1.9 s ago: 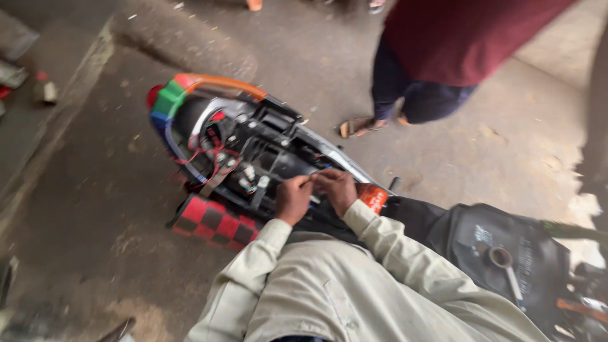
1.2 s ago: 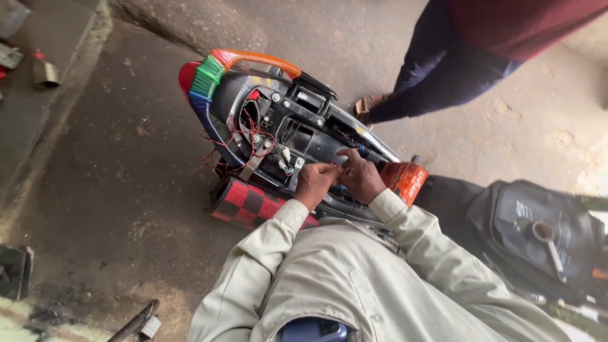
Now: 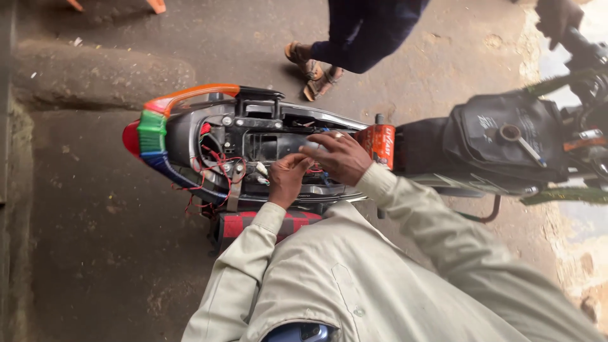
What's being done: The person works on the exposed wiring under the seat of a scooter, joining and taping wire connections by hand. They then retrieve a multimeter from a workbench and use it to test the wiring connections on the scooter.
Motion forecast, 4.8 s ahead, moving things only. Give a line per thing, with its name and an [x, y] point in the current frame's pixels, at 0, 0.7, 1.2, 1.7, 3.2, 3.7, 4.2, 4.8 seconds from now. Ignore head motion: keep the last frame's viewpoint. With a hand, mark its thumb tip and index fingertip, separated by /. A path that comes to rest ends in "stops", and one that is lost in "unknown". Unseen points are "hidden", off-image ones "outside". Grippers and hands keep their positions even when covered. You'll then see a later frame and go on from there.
thin red wire: [313, 170] [319, 177] [317, 179] [320, 174] [316, 165] [299, 165] [299, 150] [312, 144]
left hand: [311, 161]/[310, 159] [318, 170]/[319, 165] [316, 170]/[315, 167] [315, 165]/[313, 161] [307, 178]/[307, 174] [255, 176]/[262, 195] [247, 178]/[260, 187] [249, 182]/[259, 189]
right hand: [317, 162]/[306, 145] [333, 171]/[328, 163] [325, 177]/[324, 169] [332, 171]/[333, 164] [322, 183]/[319, 174] [299, 156]/[295, 149] [302, 143]/[301, 146] [278, 171]/[274, 167]

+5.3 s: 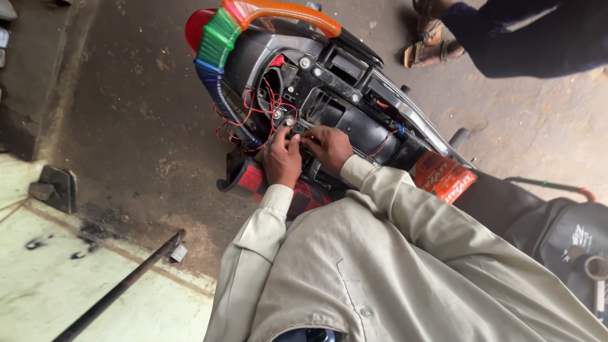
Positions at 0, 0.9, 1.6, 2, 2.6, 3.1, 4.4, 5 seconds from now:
thin red wire: [376, 151] [339, 158] [337, 165] [337, 166] [378, 151] [383, 148] stops
left hand: [296, 135]/[290, 129] [313, 145]/[312, 141] [328, 151]/[325, 147] [320, 161]/[318, 157] [319, 157]/[316, 158] [315, 145]/[313, 137] [315, 150]/[313, 146] [315, 147]/[320, 159]
right hand: [303, 140]/[302, 132] [338, 116]/[332, 123] [337, 152]/[330, 144] [341, 149]/[339, 145] [325, 164]/[325, 159] [331, 148]/[329, 147] [324, 150]/[323, 151] [328, 154]/[326, 156]

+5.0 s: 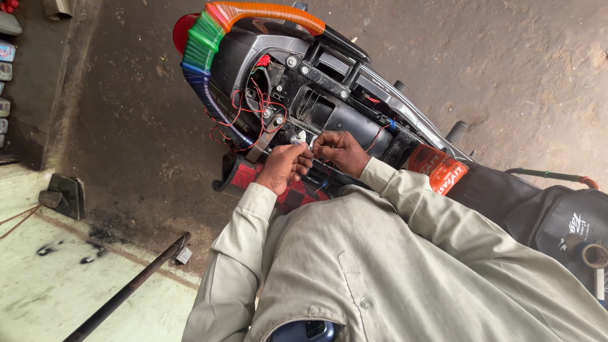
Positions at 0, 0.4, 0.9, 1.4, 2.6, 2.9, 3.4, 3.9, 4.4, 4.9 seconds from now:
left hand: [304, 144]/[309, 156] [304, 145]/[306, 144] [309, 152]/[311, 160] [304, 149]/[307, 149] [311, 157]/[312, 160] [301, 150]/[309, 161] [309, 158]/[312, 163] [304, 145]/[300, 134] [289, 139]/[286, 135] [292, 141]/[288, 134]
right hand: [317, 150]/[315, 152] [321, 150]/[319, 153] [319, 156]/[318, 158] [321, 154]/[319, 157] [320, 159]/[318, 162] [320, 159]/[319, 161] [318, 160]/[317, 162] [322, 150]/[320, 146] [311, 145]/[306, 140] [306, 141]/[301, 135]

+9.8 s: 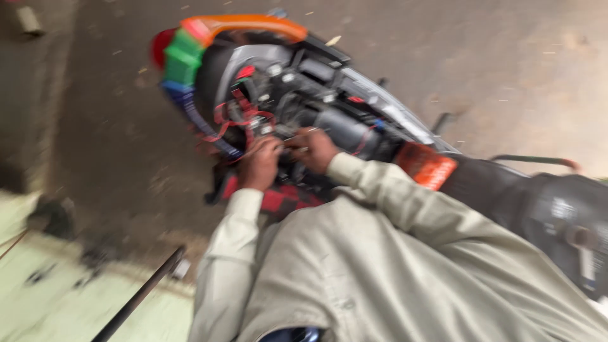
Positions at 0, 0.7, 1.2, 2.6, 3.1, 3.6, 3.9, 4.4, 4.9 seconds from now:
left hand: [279, 149]/[278, 143] [278, 144]/[283, 141] [280, 142]/[281, 136] [280, 135]/[282, 130] [282, 136]/[284, 130] [296, 144]/[287, 133] [285, 144]/[287, 132] [281, 137]/[282, 132] [292, 137]/[286, 131]
right hand: [295, 154]/[286, 146] [278, 154]/[280, 141] [289, 142]/[290, 145] [290, 143]/[287, 136] [294, 140]/[289, 133] [295, 145]/[295, 131] [290, 145]/[291, 139] [293, 134]/[293, 130] [293, 128]/[291, 126]

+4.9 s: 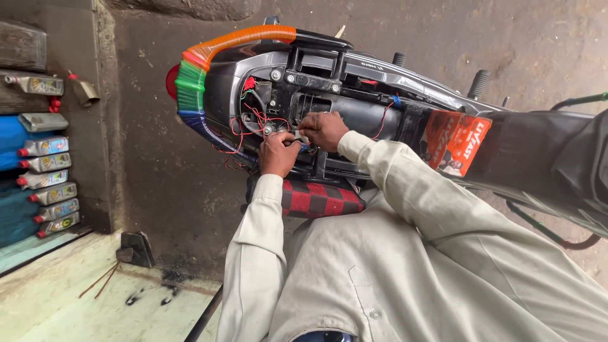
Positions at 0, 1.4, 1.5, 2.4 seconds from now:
left hand: [301, 142]/[295, 138] [286, 155]/[284, 146] [268, 171]/[266, 163] [158, 273]/[163, 268]
right hand: [302, 133]/[300, 131] [318, 126]/[307, 105] [315, 128]/[306, 100] [164, 129]/[162, 106]

